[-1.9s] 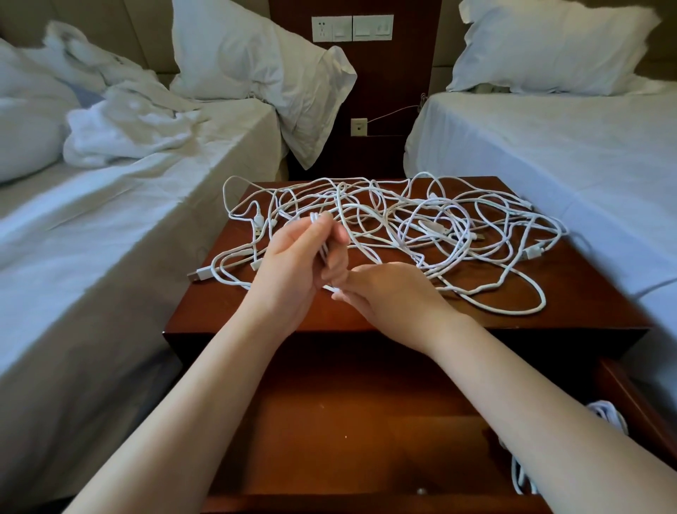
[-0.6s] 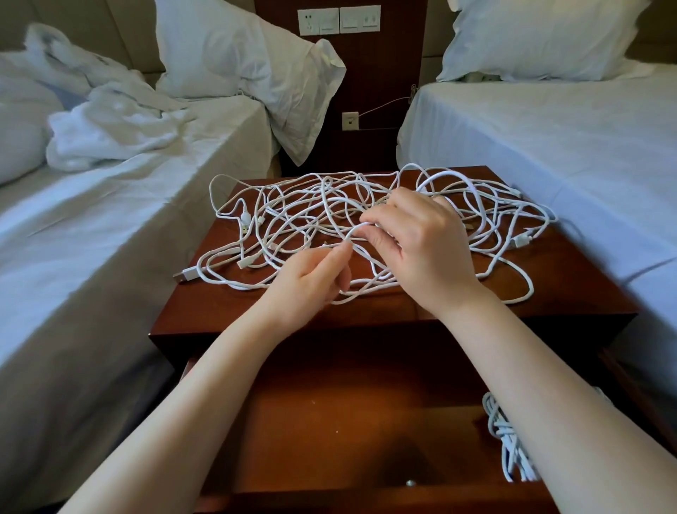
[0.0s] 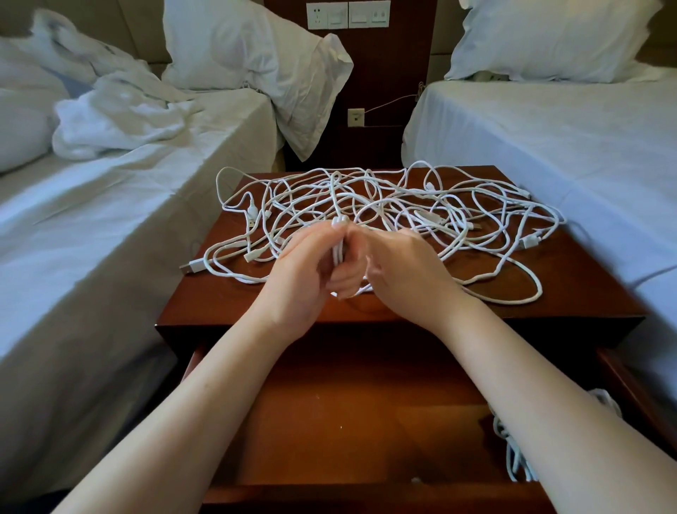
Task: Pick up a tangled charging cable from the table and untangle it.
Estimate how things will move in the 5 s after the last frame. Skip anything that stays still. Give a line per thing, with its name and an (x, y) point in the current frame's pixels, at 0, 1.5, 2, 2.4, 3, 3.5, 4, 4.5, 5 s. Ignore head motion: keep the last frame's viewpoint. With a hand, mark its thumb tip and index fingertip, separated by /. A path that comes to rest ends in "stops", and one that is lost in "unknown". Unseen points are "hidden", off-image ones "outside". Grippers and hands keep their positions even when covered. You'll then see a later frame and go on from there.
white charging cable: (338, 246) (304, 223) (344, 270) (318, 235) (284, 224) (293, 225) (340, 264) (328, 253) (292, 223)
left hand: (356, 228)/(357, 264) (308, 220)/(303, 248) (370, 243)/(361, 290) (326, 203)/(343, 239) (276, 200)/(290, 206) (299, 217)/(310, 244) (350, 238)/(343, 287) (348, 216)/(341, 262) (291, 198)/(306, 215)
right hand: (365, 244)/(341, 237) (380, 208)/(384, 217) (386, 207)/(386, 212) (345, 258)/(348, 259) (346, 282)/(351, 276) (358, 244)/(365, 241) (375, 217)/(386, 216) (360, 241)/(357, 244) (339, 276)/(342, 277)

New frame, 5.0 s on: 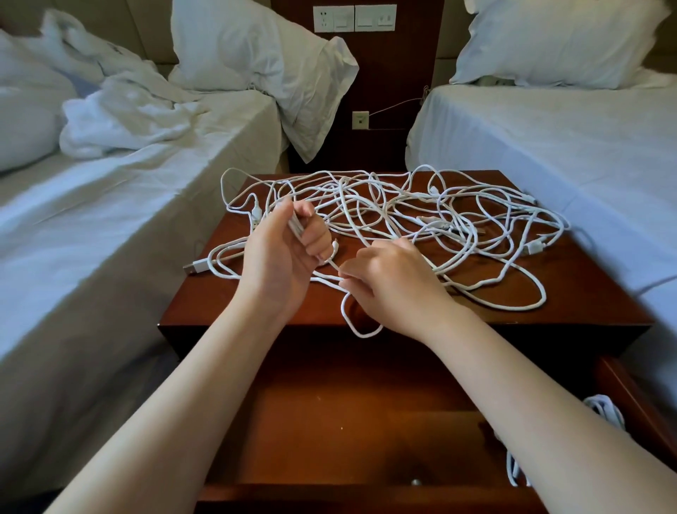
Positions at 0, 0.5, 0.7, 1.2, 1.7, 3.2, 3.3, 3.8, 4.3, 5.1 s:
white charging cable: (296, 226) (268, 234) (267, 218) (323, 234) (351, 287) (283, 231) (261, 216) (337, 246) (356, 285) (299, 224)
left hand: (295, 200)/(310, 217) (246, 202)/(268, 215) (270, 213)/(295, 229) (330, 243)/(339, 263) (377, 267)/(367, 308) (270, 206)/(288, 215) (273, 209)/(300, 227) (351, 240)/(351, 279) (387, 255)/(380, 303) (301, 194)/(327, 216)
right hand: (342, 279)/(345, 280) (354, 268)/(363, 281) (357, 251)/(368, 262) (371, 217)/(374, 215) (379, 216)/(380, 215) (339, 264)/(350, 270) (341, 259)/(353, 257) (380, 205)/(392, 221) (379, 206)/(389, 222) (332, 264)/(324, 260)

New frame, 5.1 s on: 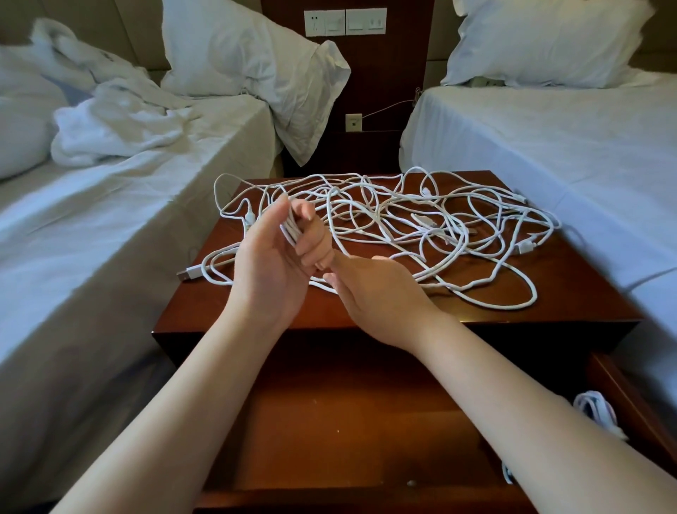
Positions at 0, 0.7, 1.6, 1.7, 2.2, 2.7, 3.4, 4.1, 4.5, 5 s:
white charging cable: (291, 229) (281, 223) (325, 273) (324, 270) (297, 244) (325, 259) (332, 266) (332, 262) (349, 269) (348, 260)
left hand: (292, 200)/(317, 221) (297, 213)/(317, 248) (331, 260)/(330, 288) (337, 246)/(337, 286) (307, 218)/(300, 257) (343, 232)/(319, 280) (300, 211)/(318, 263) (296, 217)/(305, 260) (344, 240)/(328, 273) (331, 231)/(328, 254)
right hand: (325, 268)/(318, 263) (337, 262)/(345, 267) (347, 243)/(357, 249) (351, 238)/(361, 247) (362, 242)/(363, 232) (344, 237)/(336, 260) (332, 245)/(342, 267) (330, 250)/(348, 274) (352, 251)/(362, 259) (348, 240)/(369, 252)

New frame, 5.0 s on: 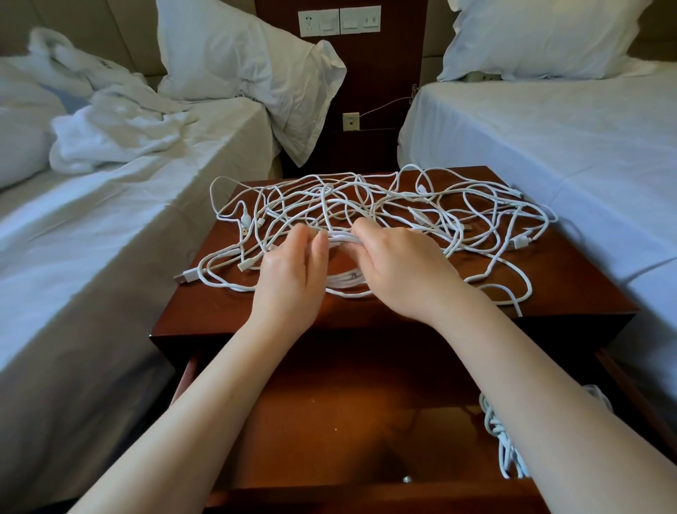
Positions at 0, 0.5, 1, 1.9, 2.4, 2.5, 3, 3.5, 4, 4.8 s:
white charging cable: (341, 260) (319, 247) (294, 225) (370, 291) (355, 273) (353, 264) (309, 230) (332, 241) (363, 286) (323, 259)
left hand: (323, 231)/(321, 254) (290, 220)/(291, 258) (254, 198)/(271, 245) (370, 261)/(355, 300) (349, 248)/(341, 287) (343, 240)/(345, 277) (285, 211)/(296, 252) (310, 210)/(301, 241) (360, 252)/(340, 272) (305, 230)/(297, 253)
right hand: (340, 240)/(362, 251) (351, 223)/(364, 247) (324, 268)/(330, 285) (360, 230)/(377, 242) (362, 216)/(373, 228) (359, 214)/(367, 226) (324, 255)/(338, 275) (326, 270)/(319, 278) (352, 248)/(356, 262) (331, 246)/(343, 259)

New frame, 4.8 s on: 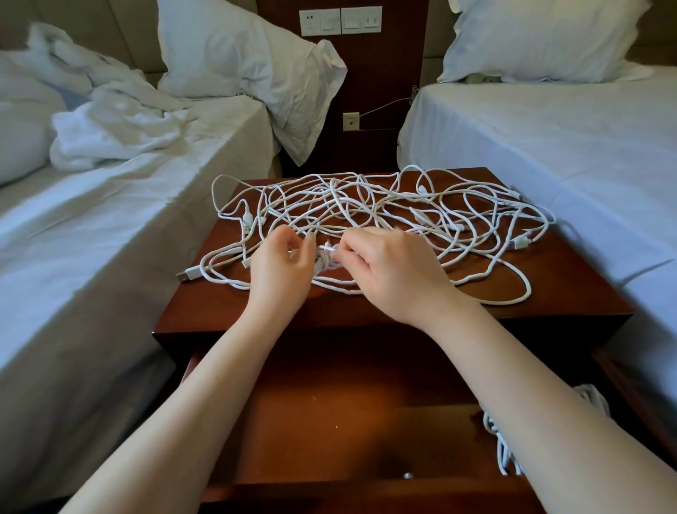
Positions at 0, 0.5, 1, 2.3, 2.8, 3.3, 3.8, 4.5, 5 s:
white charging cable: (326, 258) (287, 235) (337, 244) (330, 259) (318, 243) (327, 246) (337, 242) (339, 241) (339, 253)
left hand: (308, 229)/(300, 252) (257, 213)/(258, 239) (314, 215)/(307, 242) (316, 233)/(307, 250) (295, 218)/(290, 241) (307, 227)/(311, 249) (332, 258)/(335, 222) (335, 247)/(337, 220) (331, 259)/(338, 236)
right hand: (335, 245)/(346, 258) (315, 292)/(319, 300) (320, 269)/(315, 273) (349, 247)/(353, 252) (337, 259)/(341, 264) (340, 261)/(340, 258) (344, 256)/(353, 254) (345, 246)/(351, 245) (361, 239)/(362, 241)

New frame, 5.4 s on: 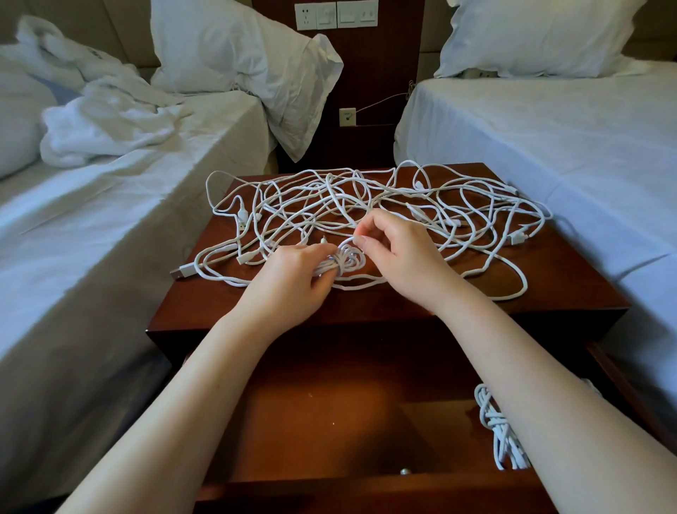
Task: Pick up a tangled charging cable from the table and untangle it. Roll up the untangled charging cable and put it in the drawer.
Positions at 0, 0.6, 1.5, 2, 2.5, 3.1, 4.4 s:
white charging cable: (342, 260) (342, 252) (329, 243) (333, 250) (328, 243) (336, 251) (447, 412)
left hand: (337, 264)/(341, 237) (338, 257)/(343, 238) (317, 242)/(332, 240) (326, 245)/(336, 243) (316, 242)/(331, 253) (320, 245)/(325, 244) (447, 420)/(442, 406)
right hand: (354, 235)/(353, 240) (358, 232)/(357, 235) (370, 246)/(340, 226) (362, 249)/(351, 241) (358, 249)/(343, 219) (362, 247)/(354, 234) (445, 339)/(430, 344)

